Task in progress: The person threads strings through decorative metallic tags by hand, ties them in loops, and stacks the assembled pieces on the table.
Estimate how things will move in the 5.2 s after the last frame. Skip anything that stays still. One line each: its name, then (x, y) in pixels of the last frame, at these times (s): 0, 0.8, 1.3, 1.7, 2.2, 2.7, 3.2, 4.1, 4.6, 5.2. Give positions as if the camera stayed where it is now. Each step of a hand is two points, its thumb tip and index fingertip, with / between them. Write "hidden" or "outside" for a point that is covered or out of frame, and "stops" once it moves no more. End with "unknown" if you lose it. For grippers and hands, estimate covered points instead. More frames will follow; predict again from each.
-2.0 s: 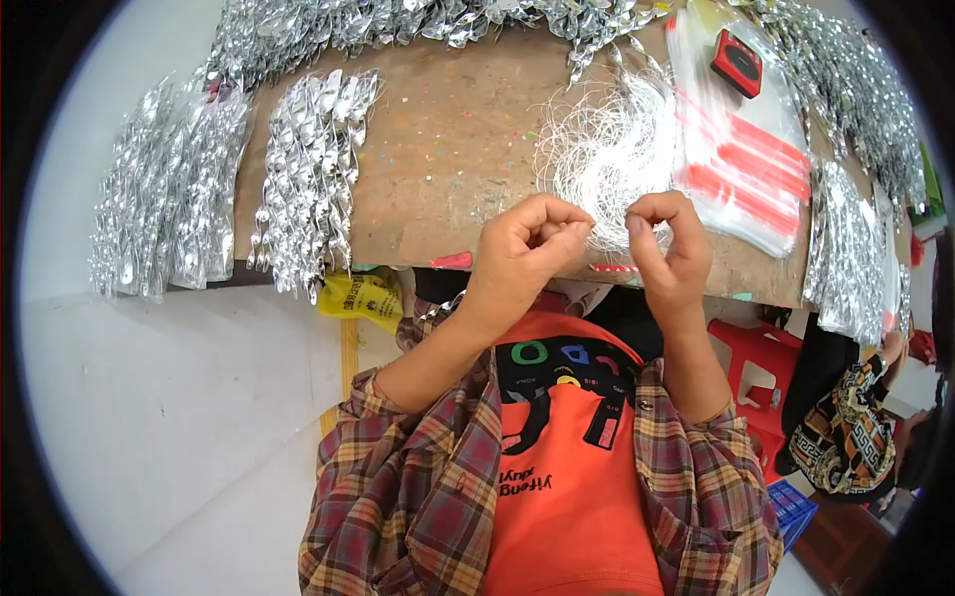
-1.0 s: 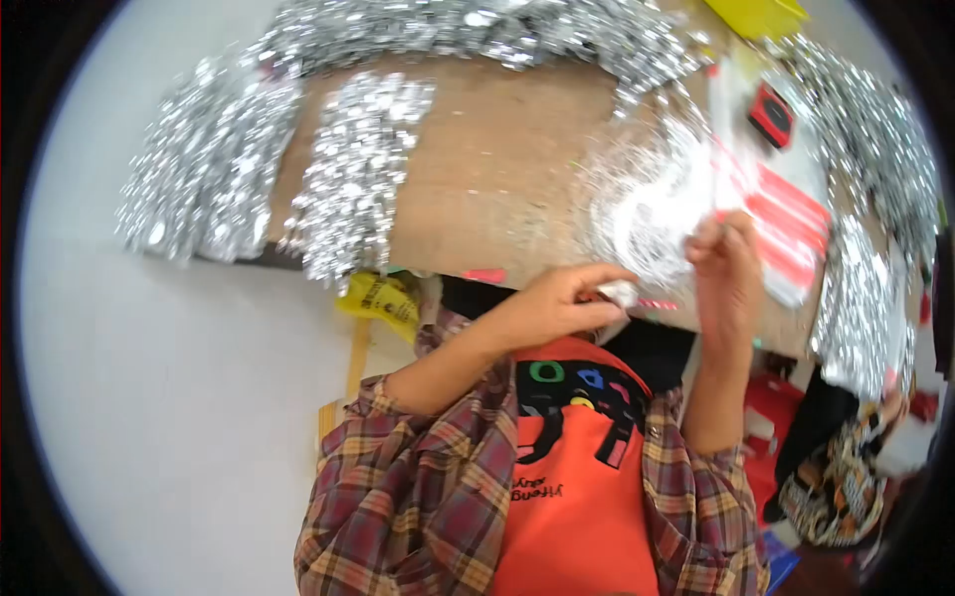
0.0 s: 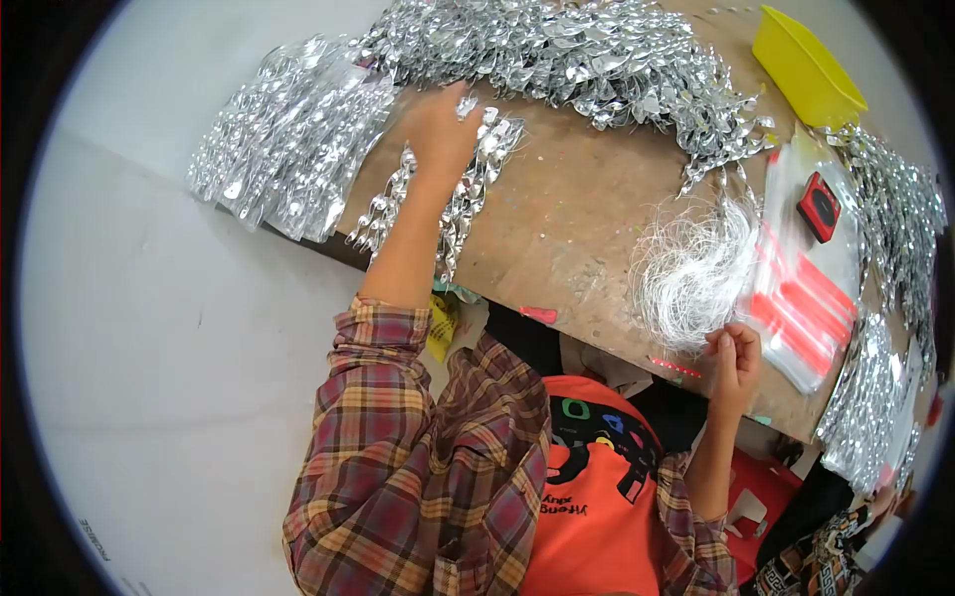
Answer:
twisted silver metallic tag: hidden (595, 62) (588, 36) (564, 280) (584, 315) (661, 297) (649, 283) (662, 314) (670, 310) (700, 317)
thin white string: hidden hidden hidden hidden hidden (687, 329) (695, 326) (675, 328) (702, 337) (706, 333)
left hand: (478, 110)/(459, 85) (605, 72)/(591, 63) (547, 12)/(539, 7) (557, 169)/(561, 171) (618, 253)/(626, 242) (677, 323)/(672, 322) (665, 307)/(659, 310) (672, 332)/(669, 331) (669, 330)/(670, 323) (681, 337)/(686, 321)
right hand: (726, 337)/(727, 327) (700, 346)/(703, 340) (700, 346)/(704, 340) (688, 337)/(690, 332) (653, 321)/(654, 318) (711, 321)/(705, 322) (764, 330)/(764, 315) (679, 346)/(683, 329) (733, 349)/(733, 343) (728, 343)/(730, 341)

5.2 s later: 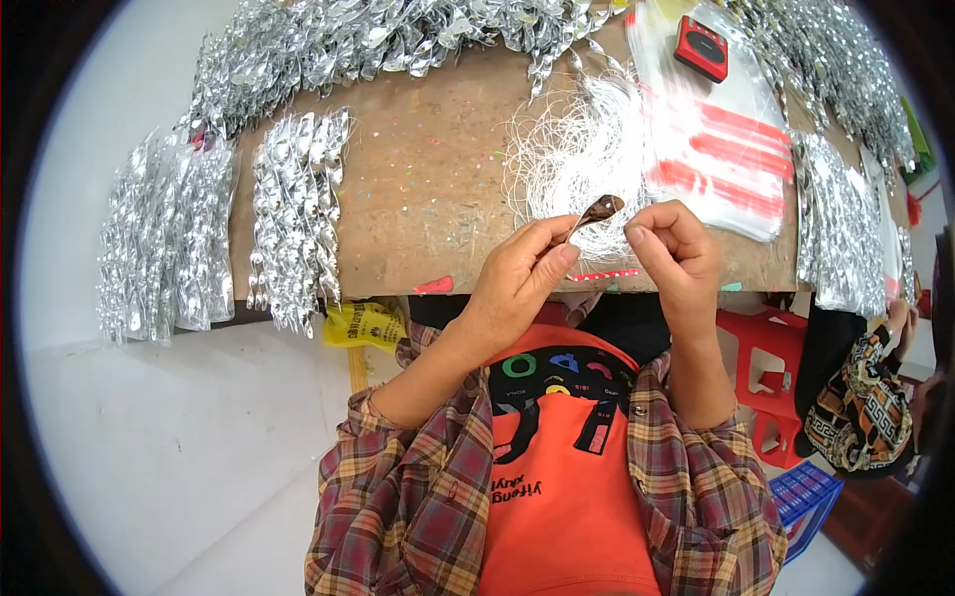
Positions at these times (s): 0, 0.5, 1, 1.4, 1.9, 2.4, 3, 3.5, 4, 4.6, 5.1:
twisted silver metallic tag: (588, 218) (583, 213) (587, 227) (586, 260) (591, 255) (619, 265) (580, 234) (545, 238) (538, 271) (425, 309) (435, 303)
thin white string: (603, 232) (601, 234) (608, 229) (610, 244) (606, 241) (611, 237) (626, 227) (600, 229) (590, 244) (569, 243) (565, 240)
left hand: (573, 251)/(576, 228) (572, 245)/(577, 222) (579, 255)/(578, 220) (581, 247)/(600, 223) (582, 243)/(586, 240) (612, 243)/(609, 226) (569, 241)/(598, 217) (543, 248)/(559, 225) (532, 275)/(548, 261) (546, 254)/(546, 250) (551, 248)/(553, 241)
right hand: (635, 233)/(636, 230) (632, 238)/(632, 235) (635, 230)/(636, 227) (625, 243)/(622, 233) (619, 246)/(617, 236) (627, 245)/(617, 236) (676, 206)/(669, 211) (664, 201)/(657, 202) (651, 202)/(643, 206) (601, 227)/(595, 211) (582, 245)/(575, 235)

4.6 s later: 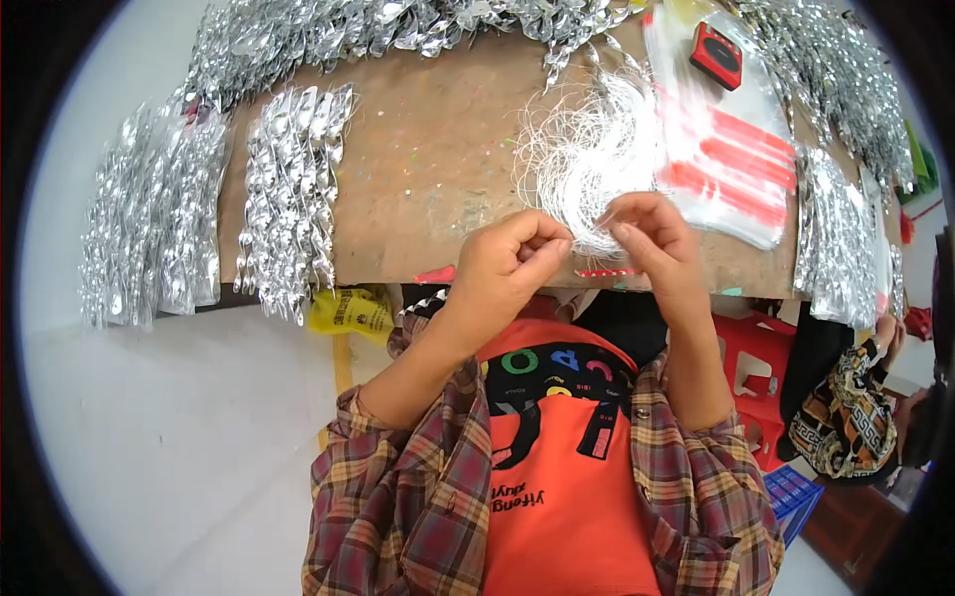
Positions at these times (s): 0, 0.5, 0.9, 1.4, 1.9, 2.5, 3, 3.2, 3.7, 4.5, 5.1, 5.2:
twisted silver metallic tag: (433, 299) (444, 294) (437, 294) (437, 294) (439, 296) (439, 296) (433, 301) (433, 302) (438, 300) (407, 234) (385, 183) (265, 155)
left hand: (564, 248)/(564, 244) (569, 242)/(571, 235) (562, 231)/(573, 226) (563, 238)/(568, 238) (569, 246)/(576, 243) (568, 246)/(571, 249) (567, 240)/(571, 238) (564, 237)/(569, 237) (566, 244)/(570, 244) (542, 240)/(558, 236) (400, 218)/(403, 210) (278, 175)/(283, 170)
right hand: (622, 224)/(616, 208) (600, 241)/(595, 231) (596, 232)/(594, 227) (596, 238)/(592, 226) (598, 238)/(591, 232) (596, 238)/(594, 228) (597, 237)/(599, 231) (598, 240)/(595, 231) (588, 250)/(590, 240) (606, 233)/(605, 236) (715, 201)/(707, 182) (695, 217)/(686, 199)

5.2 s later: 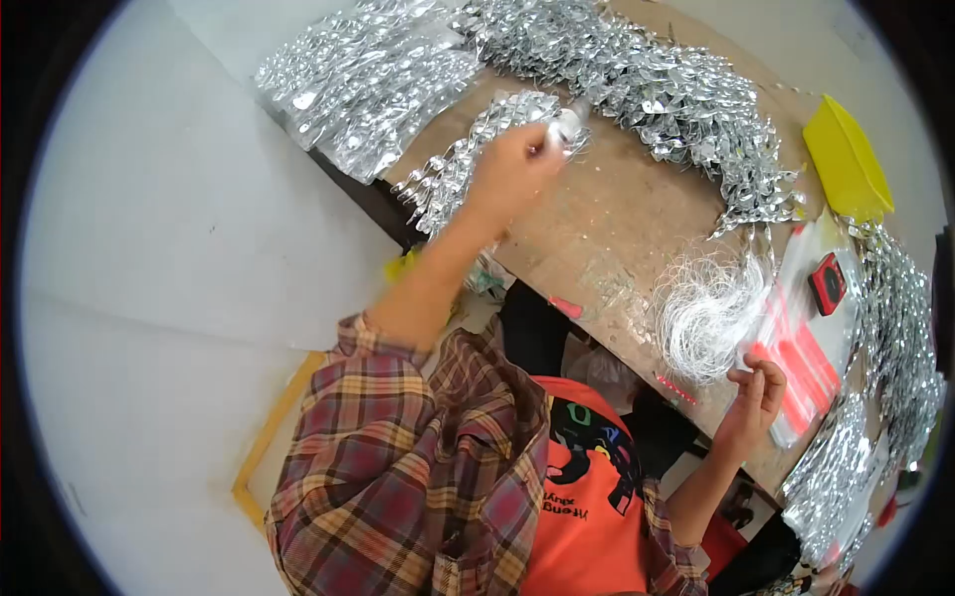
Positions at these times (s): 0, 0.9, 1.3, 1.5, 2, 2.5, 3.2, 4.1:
left hand: (560, 154)/(558, 154) (536, 133)/(522, 99) (630, 213)/(645, 185) (674, 230)/(689, 201) unknown
right hand: (760, 375)/(761, 360) (764, 411)/(765, 405) (756, 440)/(758, 432) (760, 460)/(761, 451) unknown

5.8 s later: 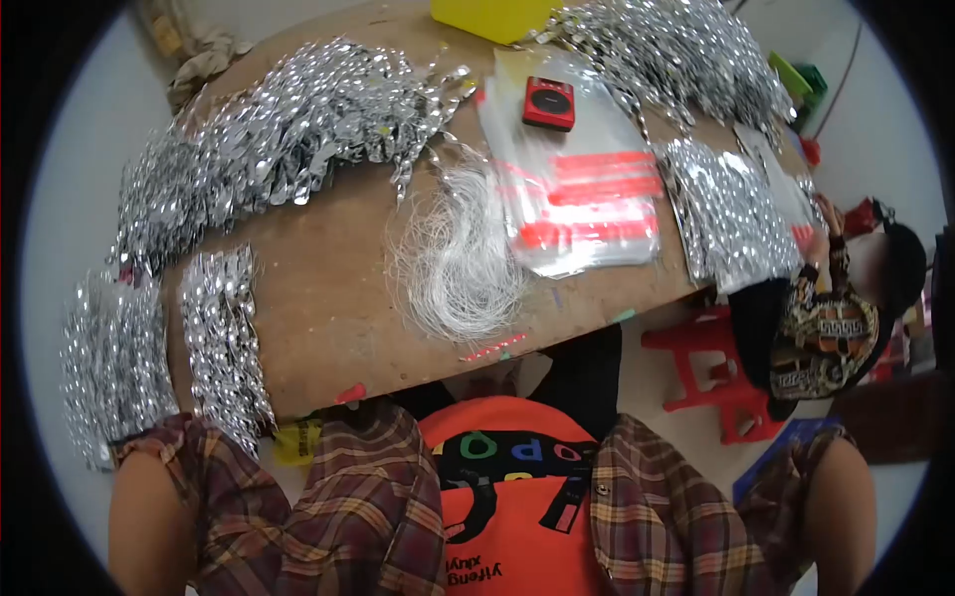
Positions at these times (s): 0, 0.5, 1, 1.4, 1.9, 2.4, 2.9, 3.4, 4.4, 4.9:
twisted silver metallic tag: hidden hidden hidden hidden hidden hidden (274, 165) (150, 135) (276, 257) (309, 227)

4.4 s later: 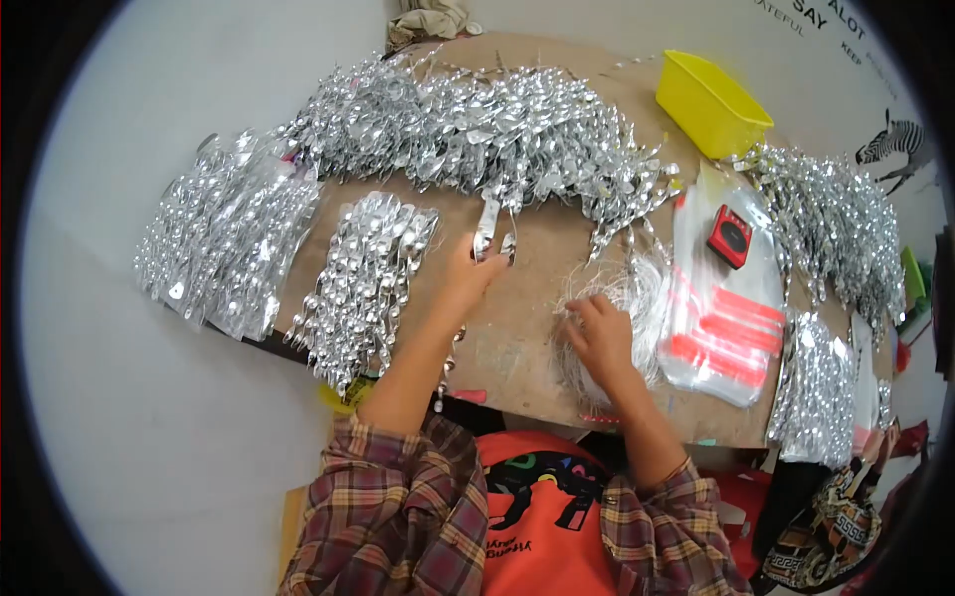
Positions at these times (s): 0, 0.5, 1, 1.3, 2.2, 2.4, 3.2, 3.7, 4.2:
twisted silver metallic tag: (480, 247) (504, 234) (505, 124) (549, 245) (588, 293) (584, 288) (633, 304) stops
thin white string: hidden hidden hidden (596, 306) (593, 326) (588, 314) (651, 321) stops
left hand: (500, 259)/(492, 253) (506, 253)/(493, 249) (526, 139)/(516, 134) (565, 268)/(564, 256) (615, 331)/(615, 328) (616, 326)/(609, 326) (623, 329)/(633, 318) (622, 330)/(633, 316) (626, 336)/(633, 312)
right hand: (569, 323)/(573, 308) (583, 328)/(586, 325) (585, 330)/(589, 324) (610, 311)/(611, 298) (621, 341)/(633, 290) (637, 335)/(644, 293) (678, 335)/(679, 330) (667, 328)/(670, 327) (664, 333)/(671, 332)

